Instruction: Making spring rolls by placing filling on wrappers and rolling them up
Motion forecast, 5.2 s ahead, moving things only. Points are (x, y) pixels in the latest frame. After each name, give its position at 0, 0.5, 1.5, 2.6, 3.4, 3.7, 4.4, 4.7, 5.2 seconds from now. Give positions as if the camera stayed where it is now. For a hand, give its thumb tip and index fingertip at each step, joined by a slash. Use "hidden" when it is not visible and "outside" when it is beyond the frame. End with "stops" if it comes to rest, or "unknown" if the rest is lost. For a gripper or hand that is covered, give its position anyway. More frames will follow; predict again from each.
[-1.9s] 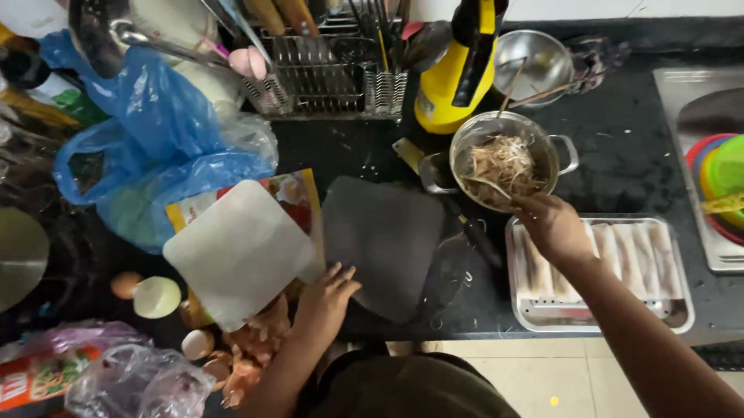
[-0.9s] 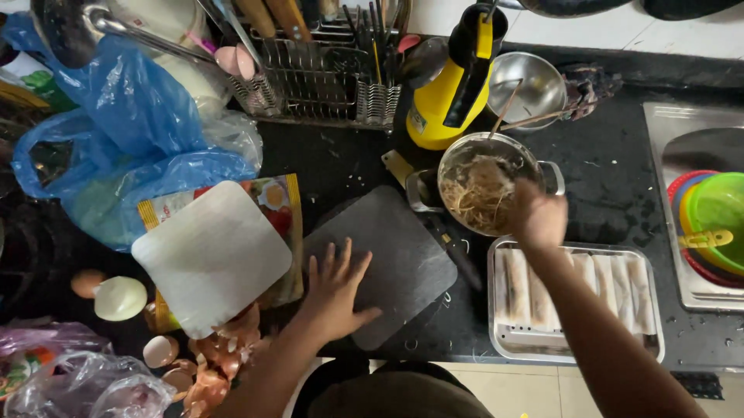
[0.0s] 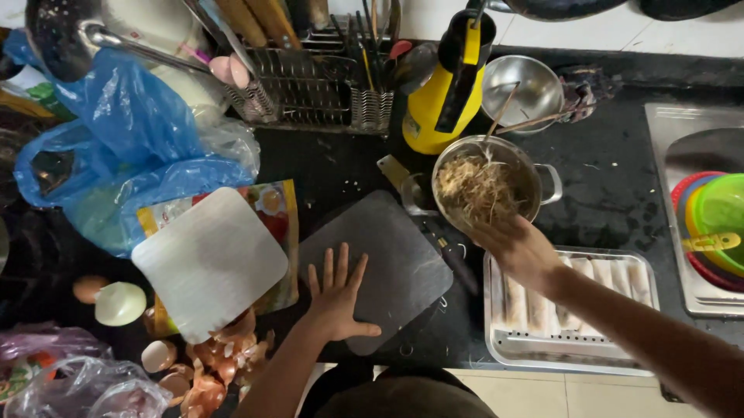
metal spoon: (479, 211) (472, 208) (500, 212) (400, 294) (467, 204) (485, 216) (494, 210) (479, 207) (473, 216)
left hand: (381, 333)/(366, 256) (385, 332)/(367, 255) (386, 336)/(365, 256) (380, 323)/(360, 282) (381, 318)/(365, 280) (383, 305)/(367, 305) (375, 304)/(376, 286) stops
right hand: (482, 242)/(474, 235) (486, 214)/(482, 212) (525, 205)/(513, 203) (431, 310)/(420, 307) (484, 203)/(483, 210) (506, 214)/(497, 228) (510, 212)/(507, 209) (493, 210)/(493, 213) (487, 215)/(485, 216)

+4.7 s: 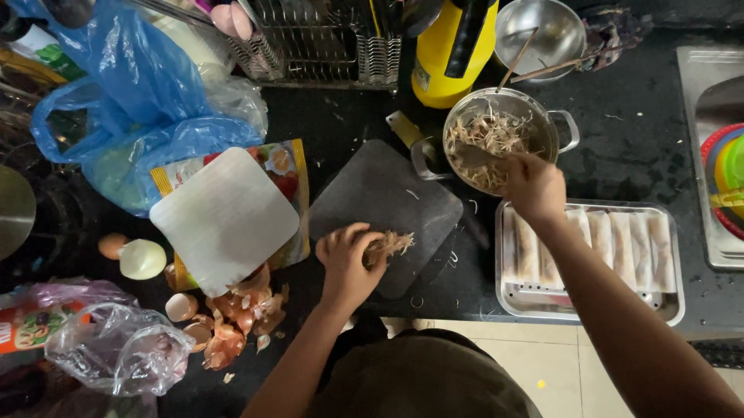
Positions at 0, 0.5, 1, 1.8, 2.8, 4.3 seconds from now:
metal spoon: (488, 158) (481, 166) (488, 172) (412, 241) (494, 178) (494, 178)
left hand: (382, 257)/(381, 239) (384, 257)/(382, 242) (399, 265)/(388, 224) (377, 260)/(366, 243) (377, 257)/(370, 245) (393, 252)/(391, 239)
right hand: (503, 161)/(503, 164) (496, 165)/(494, 167) (514, 189)/(514, 178) (438, 255)/(433, 248) (397, 259)/(391, 249) (406, 245)/(410, 236)

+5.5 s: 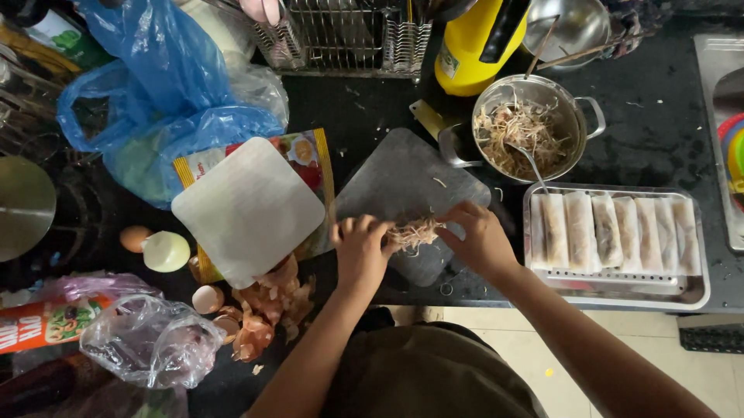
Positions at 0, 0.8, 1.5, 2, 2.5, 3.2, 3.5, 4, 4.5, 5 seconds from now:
translucent rice paper wrapper: (410, 203) (410, 203) (413, 204) (408, 192) (409, 180) (412, 198) stops
left hand: (399, 249)/(389, 230) (403, 231)/(396, 229) (398, 244)/(386, 243) (400, 231)/(395, 230) (409, 212)/(406, 191) (409, 241)/(404, 222) (407, 247)/(405, 231) (406, 252)/(405, 231) (408, 249)/(405, 229) (412, 231)/(416, 222)
right hand: (438, 232)/(437, 220) (444, 218)/(429, 207) (439, 288)/(436, 264) (422, 215)/(424, 212) (417, 213)/(417, 203) (416, 242)/(422, 228) (417, 244)/(417, 230) (419, 251)/(420, 232) (417, 246)/(428, 230) (444, 221)/(448, 203)

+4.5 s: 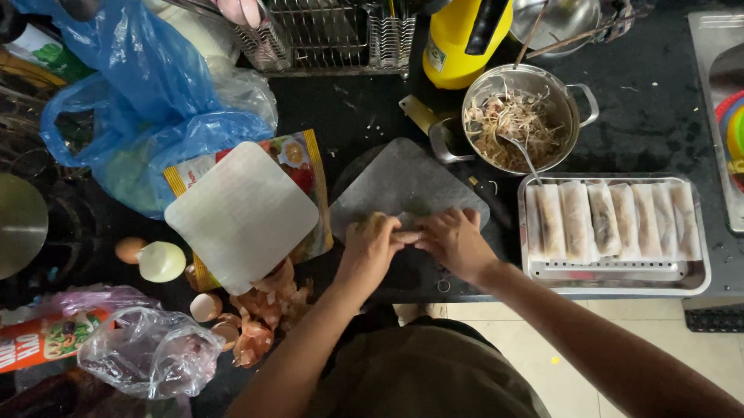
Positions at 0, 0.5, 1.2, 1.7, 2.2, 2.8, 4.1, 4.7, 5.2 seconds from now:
translucent rice paper wrapper: (407, 197) (406, 194) (407, 194) (398, 195) (393, 196) (388, 192) (404, 190) (404, 192) (409, 196)
left hand: (403, 248)/(398, 228) (406, 229)/(409, 220) (446, 255)/(451, 215) (437, 252)/(445, 222) (382, 251)/(376, 215) (358, 228)/(354, 229) (393, 236)/(404, 221) (387, 230)/(405, 218) (395, 204)/(397, 196)
right hand: (412, 244)/(422, 228) (438, 218)/(441, 199) (465, 222)/(465, 228) (449, 228)/(452, 226) (422, 255)/(422, 220) (364, 259)/(365, 220) (426, 241)/(421, 216) (434, 231)/(420, 218) (430, 200)/(430, 188)

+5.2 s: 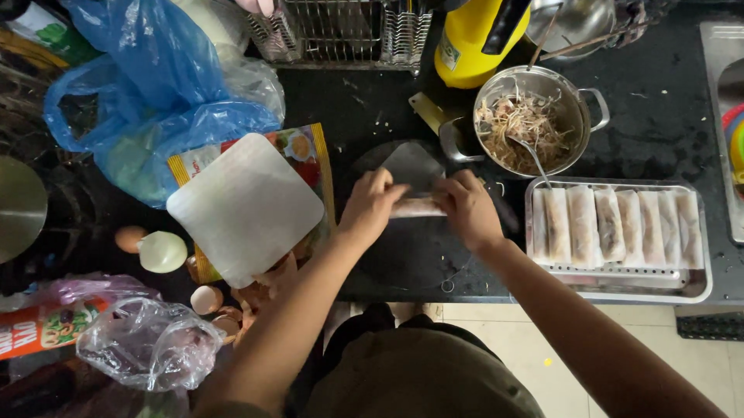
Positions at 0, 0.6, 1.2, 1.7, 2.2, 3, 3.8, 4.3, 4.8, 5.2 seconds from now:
translucent rice paper wrapper: (415, 195) (413, 189) (411, 187) (417, 193) (439, 185) (641, 227) (646, 213) hidden hidden hidden
left hand: (401, 202)/(403, 194) (389, 197)/(382, 193) (389, 202)/(389, 183) (404, 188)/(406, 176) (425, 201)/(423, 188) (516, 236)/(512, 235) (310, 231)/(293, 207) (316, 239)/(311, 225) (298, 231)/(300, 235) (255, 200)/(251, 211)
right hand: (436, 199)/(437, 187) (439, 192)/(441, 183) (438, 204)/(437, 190) (439, 187)/(445, 167) (456, 216)/(453, 209) (632, 240)/(625, 249) (651, 219)/(645, 210) (581, 208)/(574, 200) (554, 200)/(558, 182) (545, 187)/(543, 168)

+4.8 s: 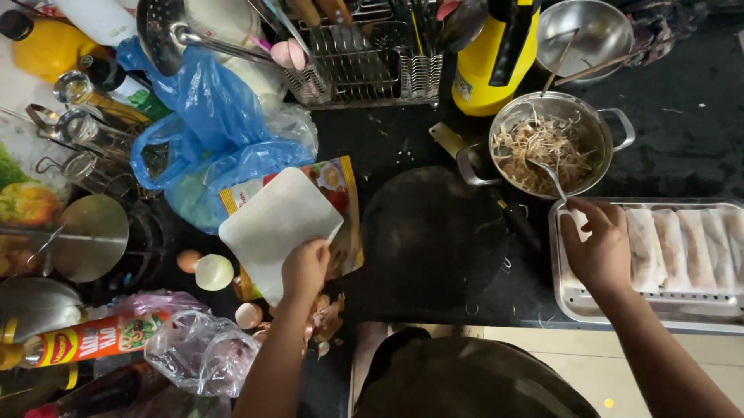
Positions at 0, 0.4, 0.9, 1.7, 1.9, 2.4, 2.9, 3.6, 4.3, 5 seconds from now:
translucent rice paper wrapper: (280, 230) (287, 225) (424, 221) (436, 235) (440, 235) (438, 233) (438, 233) (446, 230) (441, 226) (438, 224)
metal spoon: (552, 178) (548, 178) (592, 135) (551, 125) (531, 145) (551, 170) (543, 168) (558, 158) (509, 188) (496, 227)
portion of shredded filling: hidden hidden hidden hidden hidden hidden hidden hidden (483, 177) (446, 251)
left hand: (324, 251)/(326, 256) (286, 224)/(282, 233) (427, 288)/(417, 291) (445, 299)/(447, 249) (449, 299)/(449, 249) (451, 296)/(449, 247) (483, 180)/(481, 180) (465, 237)/(458, 206) (464, 277)/(408, 228) (455, 284)/(425, 233)
right hand: (566, 219)/(569, 202) (556, 207)/(553, 188) (619, 127)/(607, 129) (568, 132)/(562, 127) (541, 146)/(537, 147) (565, 159)/(562, 168) (547, 167)/(546, 173) (589, 159)/(580, 158) (549, 192)/(532, 189) (521, 246)/(512, 249)

